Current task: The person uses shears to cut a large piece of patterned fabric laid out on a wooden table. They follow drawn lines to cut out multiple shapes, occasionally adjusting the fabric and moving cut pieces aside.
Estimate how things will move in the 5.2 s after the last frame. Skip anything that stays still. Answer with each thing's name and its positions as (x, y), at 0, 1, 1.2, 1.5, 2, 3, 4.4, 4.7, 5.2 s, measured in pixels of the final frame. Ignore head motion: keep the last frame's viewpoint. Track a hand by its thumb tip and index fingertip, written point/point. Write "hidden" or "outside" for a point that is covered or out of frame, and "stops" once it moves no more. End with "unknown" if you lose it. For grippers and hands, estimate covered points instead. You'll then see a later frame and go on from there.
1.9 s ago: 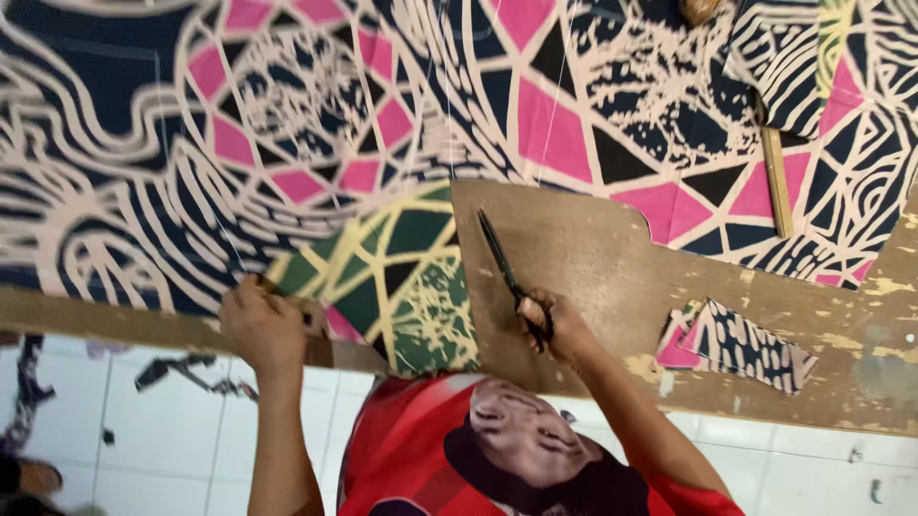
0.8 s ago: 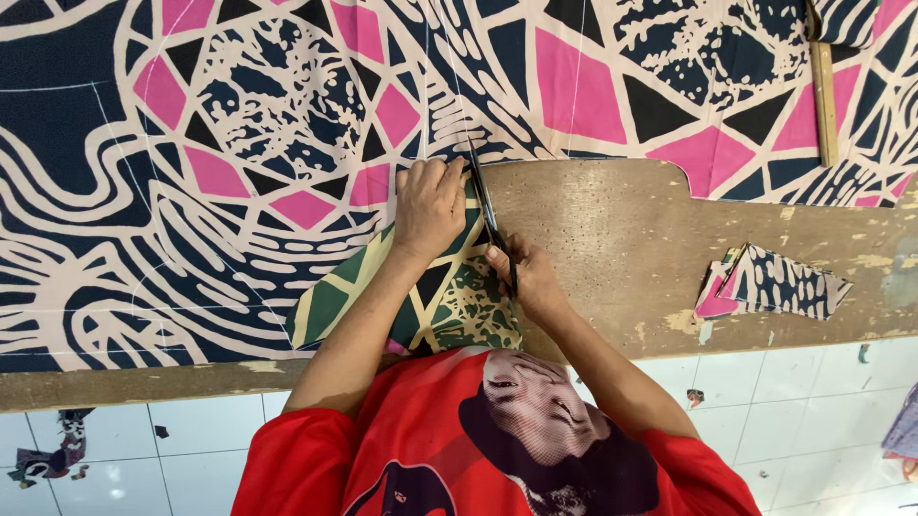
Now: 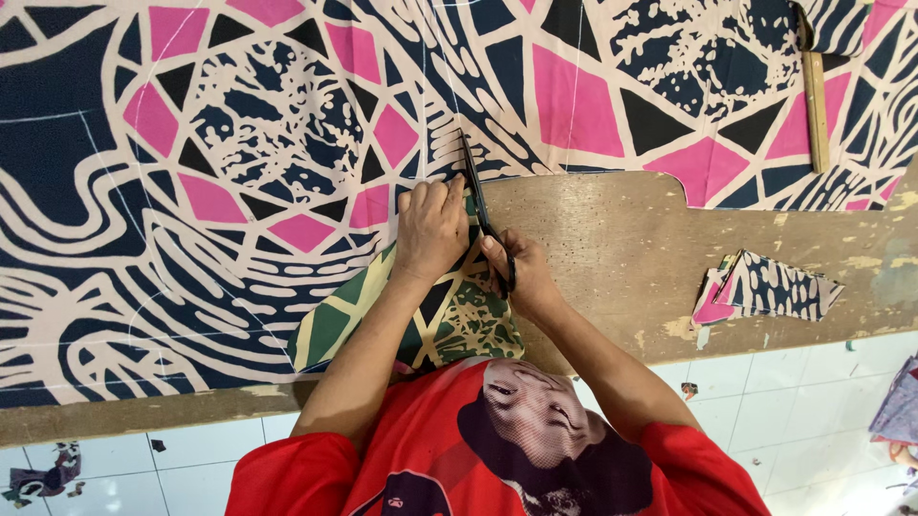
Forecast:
black-handled shears: (485, 222) (472, 164) (467, 147) (462, 127) (456, 102) (630, 293) (653, 271) stops
large pink and navy patterned fabric panel: (686, 69) (686, 69) (686, 69) (686, 69) (686, 69) (686, 69) (740, 26) (755, 43) (829, 89)
left hand: (458, 204)/(458, 175) (465, 212)/(458, 180) (465, 209)/(459, 184) (463, 208)/(458, 180) (462, 205)/(460, 181) (455, 202)/(460, 181) (697, 204)/(709, 191) (707, 205)/(719, 197) (785, 244)/(790, 239)
right hand: (484, 237)/(491, 255) (470, 171)/(475, 192) (464, 157)/(468, 178) (462, 138)/(467, 163) (455, 116)/(462, 142) (626, 322)/(640, 325) (897, 99)/(902, 98) outside outside

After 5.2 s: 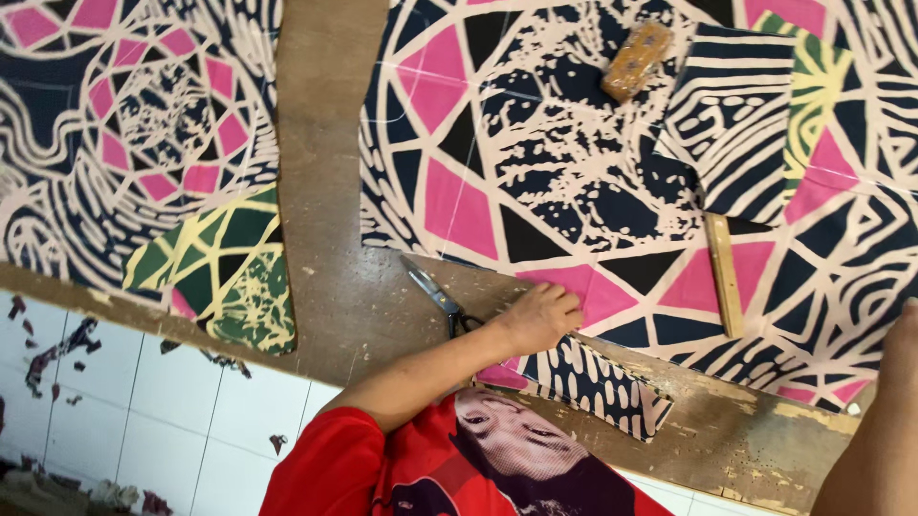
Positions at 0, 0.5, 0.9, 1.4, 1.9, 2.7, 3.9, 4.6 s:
black-handled shears: (450, 310) (451, 306) (457, 310) (442, 366) (440, 321) (434, 318) (440, 296) (446, 260)
large pink and navy patterned fabric panel: (638, 179) (625, 232) stops
left hand: (564, 319)/(573, 316) (394, 263)/(393, 248) (386, 258)/(388, 248) (385, 244)/(389, 242) (417, 260)/(419, 243) (429, 257)/(438, 251) (427, 258)/(434, 248) (422, 260)/(432, 250)
right hand: (870, 285)/(892, 280) (476, 367)/(472, 348) (460, 362)/(461, 340) (421, 387)/(429, 392) (420, 337)/(424, 343) (409, 327)/(419, 340) (417, 302)/(422, 316) (426, 265)/(429, 278)

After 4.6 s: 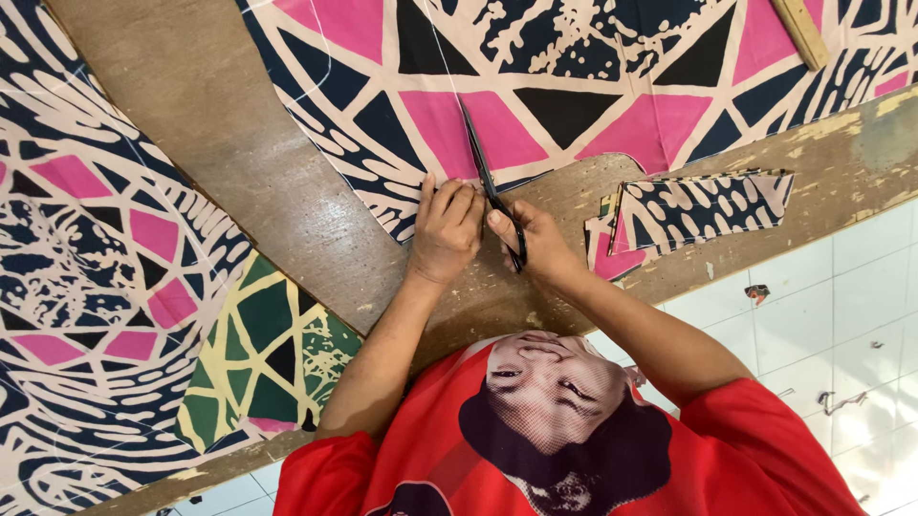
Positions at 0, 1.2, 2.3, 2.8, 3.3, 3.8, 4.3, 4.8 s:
black-handled shears: (491, 192) (466, 112) (441, 29) outside outside outside outside outside
left hand: (475, 211)/(479, 192) (478, 204)/(479, 194) outside stops
right hand: (493, 213)/(497, 224) (468, 125)/(476, 149) (444, 33)/(453, 74) outside/(440, 40) outside outside outside outside

